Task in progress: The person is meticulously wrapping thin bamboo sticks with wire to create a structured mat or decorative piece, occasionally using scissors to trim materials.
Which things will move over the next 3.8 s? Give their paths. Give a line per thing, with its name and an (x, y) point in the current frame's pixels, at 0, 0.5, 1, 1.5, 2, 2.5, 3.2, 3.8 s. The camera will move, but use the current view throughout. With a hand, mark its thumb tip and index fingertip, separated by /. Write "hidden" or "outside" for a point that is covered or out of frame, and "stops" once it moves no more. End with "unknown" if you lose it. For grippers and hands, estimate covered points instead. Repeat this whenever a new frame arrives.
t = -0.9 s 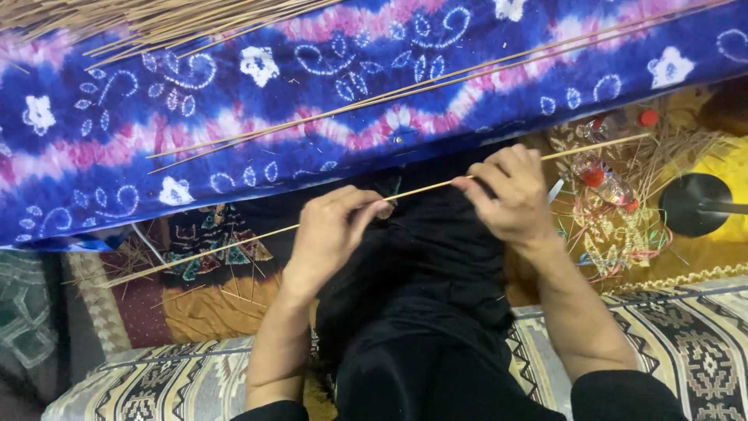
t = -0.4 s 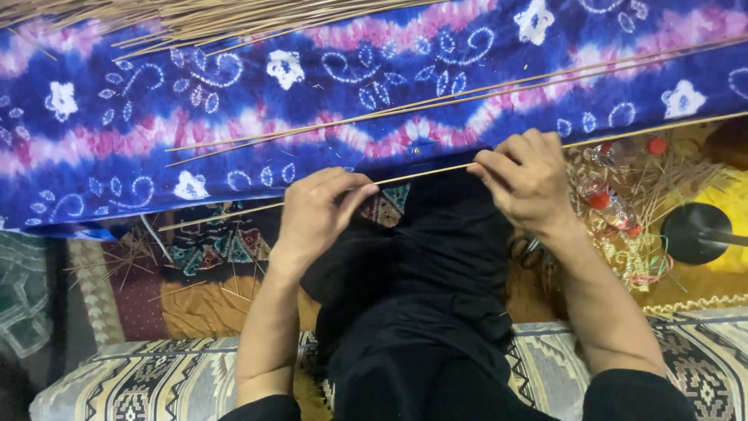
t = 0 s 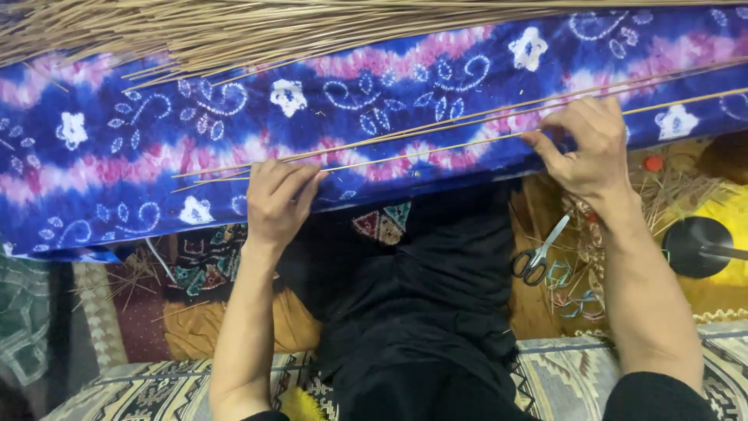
thin bamboo stick: (479, 143) (476, 141) (458, 144) (428, 176) (394, 219) (355, 216) (349, 220) (440, 205)
left hand: (324, 172)/(318, 170) (317, 177)/(289, 183) (309, 181)/(261, 200) (376, 193)/(340, 190) (398, 220)/(384, 220) (359, 215)/(345, 211) (403, 214)/(390, 210) (383, 214)/(350, 226)
right hand: (523, 138)/(547, 134) (526, 134)/(550, 135) (533, 133)/(554, 129) (524, 155)/(553, 155) (487, 196)/(515, 205) (503, 184)/(531, 187) (428, 212)/(448, 207) (405, 210)/(416, 205)

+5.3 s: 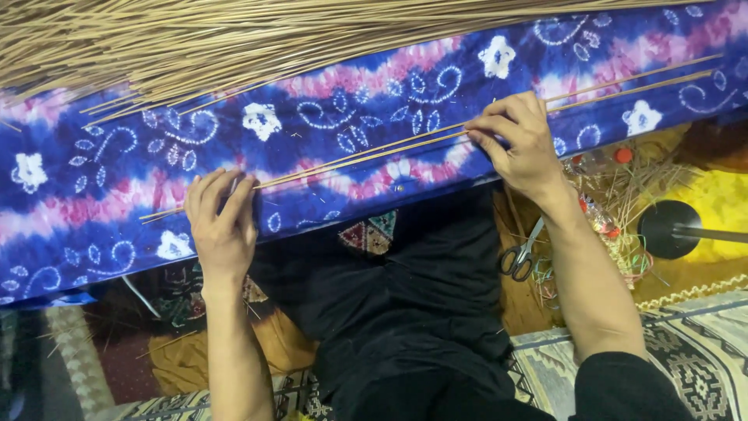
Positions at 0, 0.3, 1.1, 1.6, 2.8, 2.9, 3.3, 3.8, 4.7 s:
thin bamboo stick: (427, 141) (425, 141) (436, 138) (437, 138) (331, 299) (305, 317) (300, 319) (290, 319) (231, 332)
left hand: (249, 188)/(252, 179) (255, 190)/(258, 184) (256, 189)/(256, 186) (295, 190)/(279, 166) (371, 293)/(363, 285) (396, 291)/(392, 285) (380, 292)/(377, 291) (399, 284)/(396, 278) (368, 284)/(365, 284)
right hand: (468, 129)/(469, 127) (473, 127)/(477, 125) (486, 124)/(493, 119) (485, 126)/(488, 122) (453, 260)/(452, 257) (437, 277)/(430, 274) (425, 279)/(422, 273) (419, 277)/(418, 271) (429, 263)/(431, 259)

